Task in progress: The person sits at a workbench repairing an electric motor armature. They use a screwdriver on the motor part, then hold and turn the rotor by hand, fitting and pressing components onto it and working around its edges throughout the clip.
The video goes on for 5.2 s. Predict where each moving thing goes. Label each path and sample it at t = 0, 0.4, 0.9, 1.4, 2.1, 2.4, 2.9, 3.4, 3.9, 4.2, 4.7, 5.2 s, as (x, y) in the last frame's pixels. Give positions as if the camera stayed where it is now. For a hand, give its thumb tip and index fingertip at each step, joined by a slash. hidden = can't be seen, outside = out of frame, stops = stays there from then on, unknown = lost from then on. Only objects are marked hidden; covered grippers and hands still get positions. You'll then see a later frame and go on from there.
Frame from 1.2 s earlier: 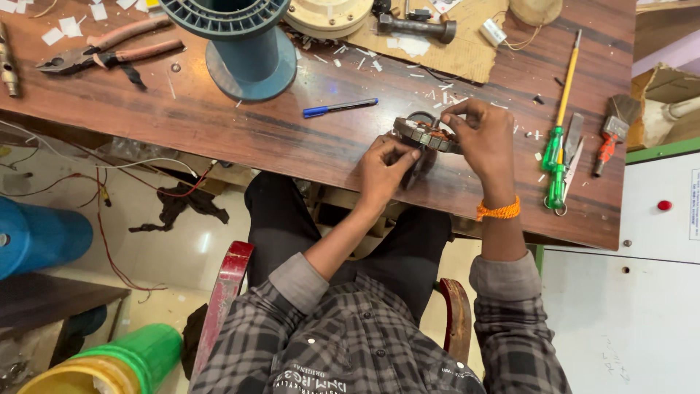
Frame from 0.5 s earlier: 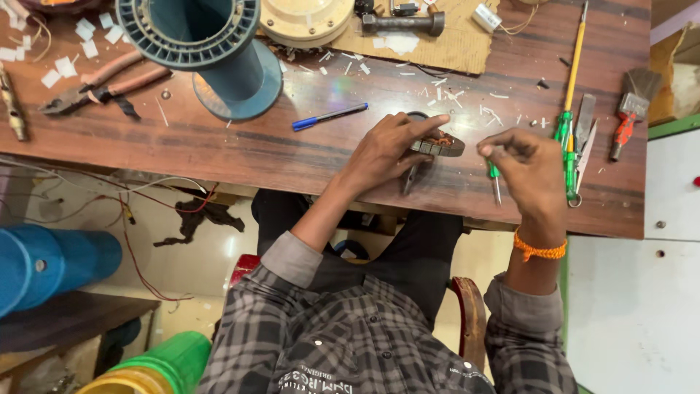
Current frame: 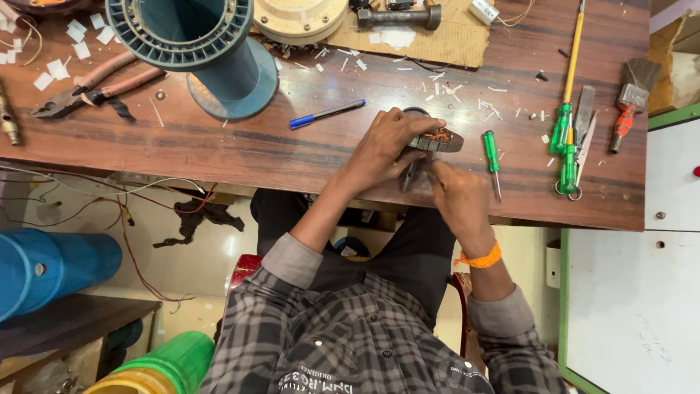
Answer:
motor armature with copper windings: (432, 141) (427, 137) (421, 134) (423, 132) (429, 139) (430, 139) (428, 134) (422, 133) (411, 132) (414, 131) (417, 133) (436, 139)
left hand: (422, 158)/(441, 121) (409, 171)/(421, 159) (412, 165)/(411, 158) (416, 147)/(415, 148) (421, 155)/(429, 102) (424, 155)/(425, 102) (412, 175)/(434, 156) (405, 165)/(413, 154) (417, 157)/(410, 155) (419, 160)/(415, 159) (415, 157)/(411, 157) (433, 162)/(438, 127)
right hand: (427, 174)/(429, 170) (416, 187)/(417, 182) (436, 167)/(442, 164) (439, 114)/(443, 110) (467, 138)/(467, 135) (440, 166)/(443, 160) (418, 175)/(418, 171) (437, 191)/(440, 185) (428, 128)/(433, 122) (433, 129)/(435, 124) (428, 118)/(430, 114) (467, 117)/(473, 115)

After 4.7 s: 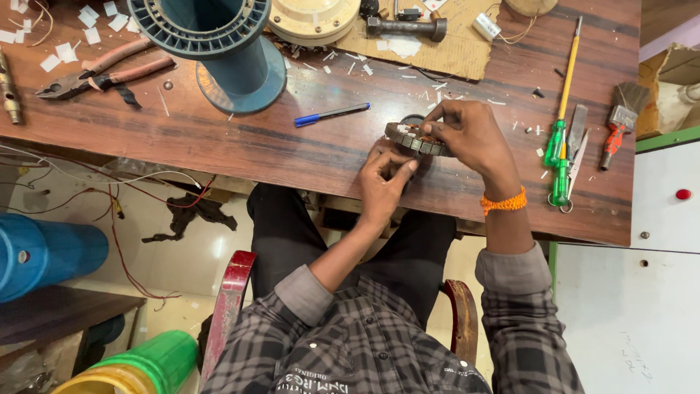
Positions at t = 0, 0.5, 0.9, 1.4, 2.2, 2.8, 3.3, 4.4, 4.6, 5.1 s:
motor armature with copper windings: (417, 140) (436, 145) (432, 146) (431, 144) (426, 141) (427, 142) (415, 139) (432, 146) stops
left hand: (414, 164)/(410, 163) (432, 168)/(439, 133) (421, 161)/(434, 115) (420, 160)/(434, 123) (405, 176)/(426, 156) (402, 170)/(402, 157) (416, 167)/(410, 163) (422, 163)/(434, 107) (425, 162)/(443, 113) (409, 183)/(426, 162)
right hand: (428, 126)/(430, 123) (465, 128)/(471, 127) (444, 165)/(449, 159) (443, 167)/(449, 160) (416, 180)/(415, 175) (437, 202)/(438, 192) (435, 127)/(438, 121) (450, 164)/(454, 158) (435, 175)/(438, 169) (415, 184)/(414, 181)

